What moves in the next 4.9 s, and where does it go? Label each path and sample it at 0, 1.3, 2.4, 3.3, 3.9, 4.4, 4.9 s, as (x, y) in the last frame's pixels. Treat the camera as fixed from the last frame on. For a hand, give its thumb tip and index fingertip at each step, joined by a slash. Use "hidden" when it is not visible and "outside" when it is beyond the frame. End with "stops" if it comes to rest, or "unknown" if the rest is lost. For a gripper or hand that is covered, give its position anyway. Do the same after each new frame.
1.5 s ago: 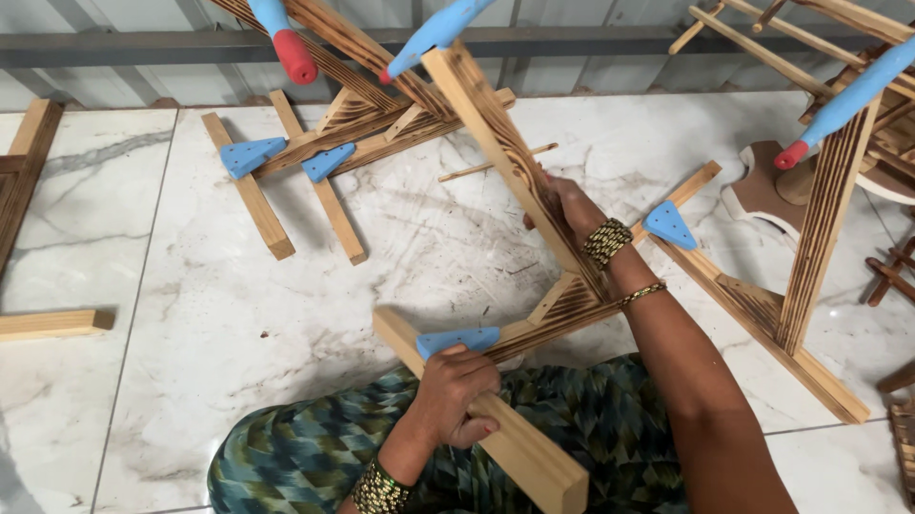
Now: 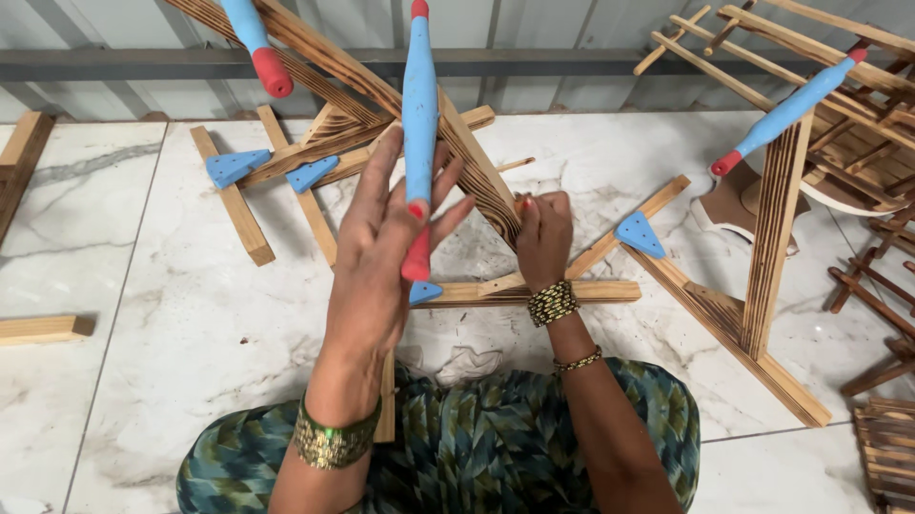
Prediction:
wooden walker frame with blue and red handle: (476, 174) (460, 163) (449, 179) (492, 210) (520, 226) (487, 194) (462, 174)
small orange polishing rag: (520, 207) (471, 196) (455, 148) (477, 157) (566, 275) (557, 264) (533, 240)
left hand: (414, 195)/(400, 124) (373, 161)/(421, 169) (425, 201)/(442, 151) (446, 303)/(465, 308) (442, 336)/(462, 325) (360, 195)/(404, 204) (344, 158)/(385, 174)
right hand: (533, 199)/(522, 204) (468, 193)/(468, 182) (472, 145)/(466, 128) (489, 144)/(484, 133) (549, 267)/(571, 276) (554, 257)/(552, 259) (537, 240)/(533, 230)

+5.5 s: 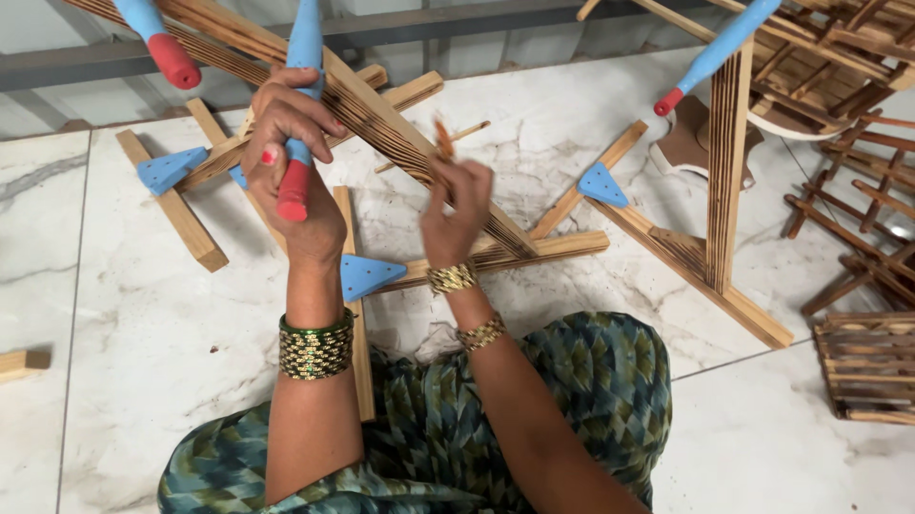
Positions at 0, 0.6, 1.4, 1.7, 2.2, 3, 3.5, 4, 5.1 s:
wooden walker frame with blue and red handle: (402, 140) (411, 154) (420, 165) (422, 161) (441, 150) (279, 75) (279, 83) (245, 69) (256, 72)
wooden walker frame with blue and red handle: (726, 160) (726, 160) (726, 160) (726, 160) (726, 160) (726, 160) (726, 160) (726, 160) (701, 129)
small orange polishing rag: (443, 146) (502, 235) (531, 262) (489, 267) (496, 264) (401, 184) (467, 204) (462, 213) (701, 136)
left hand: (266, 144)/(325, 153) (263, 144)/(324, 150) (275, 148)/(331, 152) (279, 149)/(329, 122) (400, 298)/(337, 264) (272, 296)/(207, 268) (206, 260)/(140, 218) (179, 232)/(124, 202) (179, 248)/(65, 227)
right hand: (436, 176)/(437, 160) (497, 235)/(501, 225) (530, 255)/(536, 247) (485, 254)/(491, 249) (500, 237)/(504, 254) (399, 180)/(403, 153) (468, 206)/(471, 175) (468, 216)/(469, 183) (685, 130)/(724, 101)

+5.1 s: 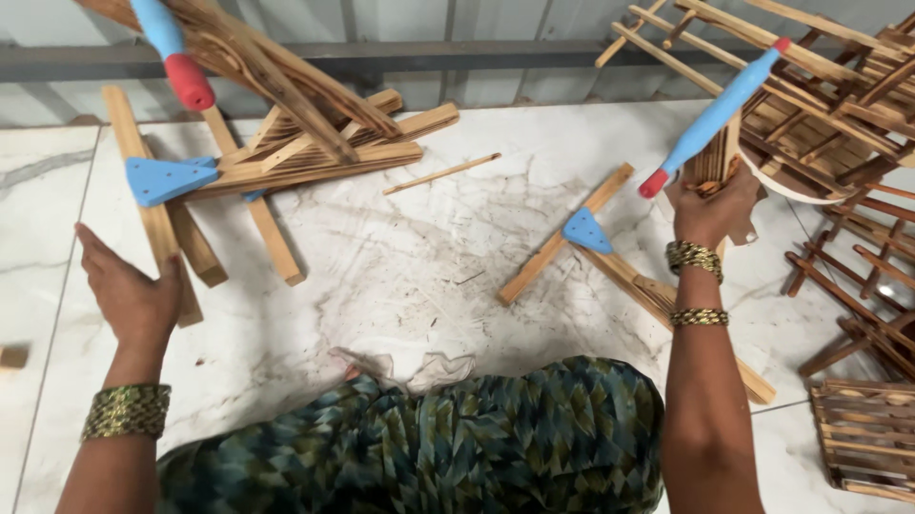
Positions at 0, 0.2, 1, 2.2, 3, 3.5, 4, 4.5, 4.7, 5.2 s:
wooden walker frame with blue and red handle: (711, 183) (661, 188) (436, 198) (429, 218) (416, 211) (436, 214) (425, 214) (410, 209) (419, 211) (432, 219)
small orange polishing rag: (708, 186) (665, 181) (447, 184) (364, 243) (376, 258) (384, 267) (360, 246) (352, 114) (349, 226) (388, 325)
left hand: (180, 251)/(68, 223) (180, 247)/(70, 215) (357, 269)/(335, 218) (272, 313)/(332, 224) (355, 272)/(318, 207) (323, 284)/(262, 226) (331, 266)/(338, 205) (333, 273)/(295, 215) (314, 290)/(284, 220) (265, 254)/(292, 171)
right hand: (692, 178)/(732, 154) (640, 168)/(673, 147) (438, 202)/(448, 160) (374, 323)/(320, 312) (362, 113)/(320, 109) (387, 263)/(352, 243) (389, 251)/(366, 249) (364, 102)/(343, 108) (361, 218)/(351, 219) (385, 298)/(354, 295)

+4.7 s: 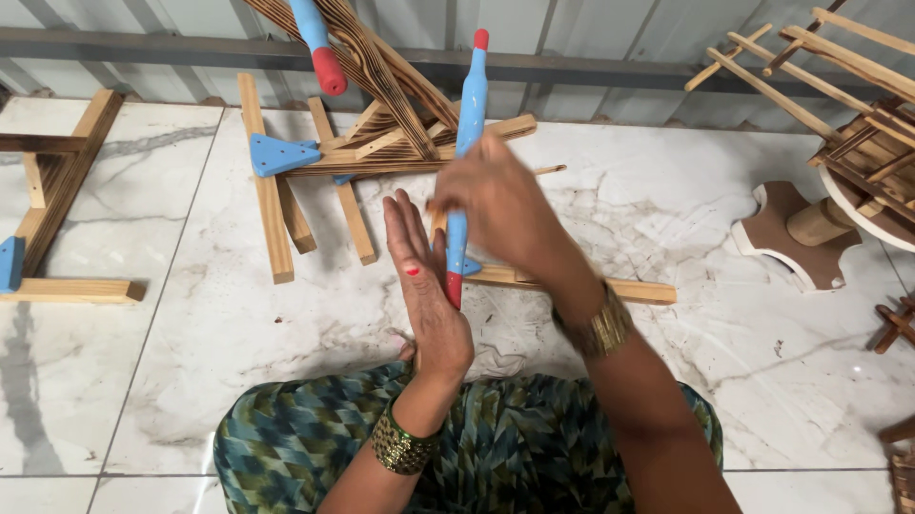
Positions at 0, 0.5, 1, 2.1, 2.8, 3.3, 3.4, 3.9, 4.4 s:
small orange polishing rag: (437, 214) (464, 307) (458, 78) (465, 84) (583, 269) (505, 182) (526, 220) (492, 170) (584, 270)
left hand: (409, 263)/(386, 200) (380, 223)/(401, 158) (500, 249)/(446, 183) (477, 256)/(442, 185) (471, 240)/(438, 177) (467, 231)/(435, 174) (467, 234)/(436, 176) stops
right hand: (448, 209)/(440, 208) (463, 283)/(438, 275) (484, 61)/(460, 60) (483, 82)/(470, 71) (586, 271)/(581, 266) (495, 202)/(498, 188) (525, 229)/(525, 220) (508, 168)/(498, 152) (587, 263)/(585, 251)

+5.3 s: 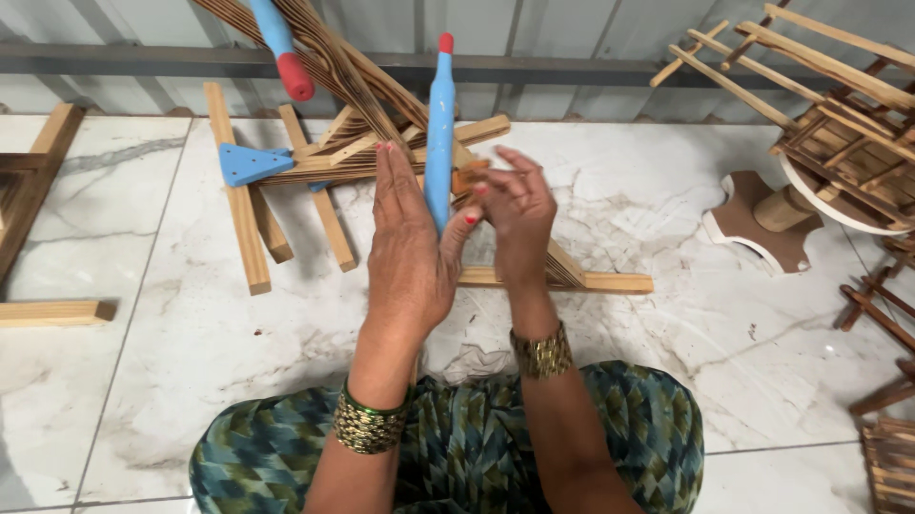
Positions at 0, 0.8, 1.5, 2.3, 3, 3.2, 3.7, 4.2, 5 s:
wooden walker frame with blue and red handle: (497, 210) (479, 190) (489, 202) (490, 207) (498, 222) (511, 222) (496, 234) (493, 271) (500, 306)
small orange polishing rag: (470, 177) (463, 42) (537, 207) (545, 230) hidden hidden hidden (554, 258) (569, 272)
left hand: (482, 208)/(389, 141) (520, 247)/(382, 153) (488, 215)/(415, 186) (449, 238)/(411, 194) (463, 306)/(422, 240) (459, 320)/(429, 244) (395, 296)/(394, 233) (444, 277)/(414, 263) (432, 331)/(411, 317)
right hand: (488, 193)/(491, 160) (469, 50)/(455, 33) (533, 218)/(530, 209) (539, 229)/(536, 221) (534, 221)/(522, 229) (552, 222)/(538, 228) (556, 234)/(544, 235) (552, 263)/(551, 251) (570, 272)/(560, 258)

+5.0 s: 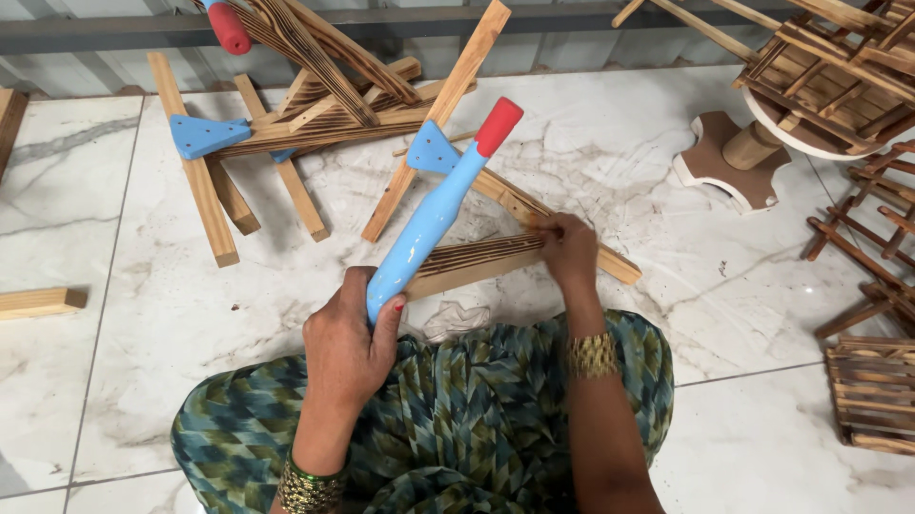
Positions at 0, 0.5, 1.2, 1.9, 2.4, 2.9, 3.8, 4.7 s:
wooden walker frame with blue and red handle: (469, 261) (471, 254) (462, 255) (473, 232) (466, 205) (454, 219) (475, 201) (454, 184)
small orange polishing rag: (545, 228) (425, 250) (403, 212) (445, 225) (536, 209) (519, 49) outside (478, 170)
left hand: (402, 291)/(380, 279) (399, 274)/(378, 265) (402, 269)/(385, 258) (405, 230)/(397, 217) (401, 187)/(407, 182) (393, 207)/(406, 187) (411, 178)/(411, 164) (458, 75)/(447, 66)
right hand: (546, 229)/(535, 215) (449, 265)/(438, 250) (442, 246)/(441, 224) (426, 263)/(433, 245) (526, 222)/(533, 214) (517, 94)/(507, 75) outside (496, 170)/(481, 170)

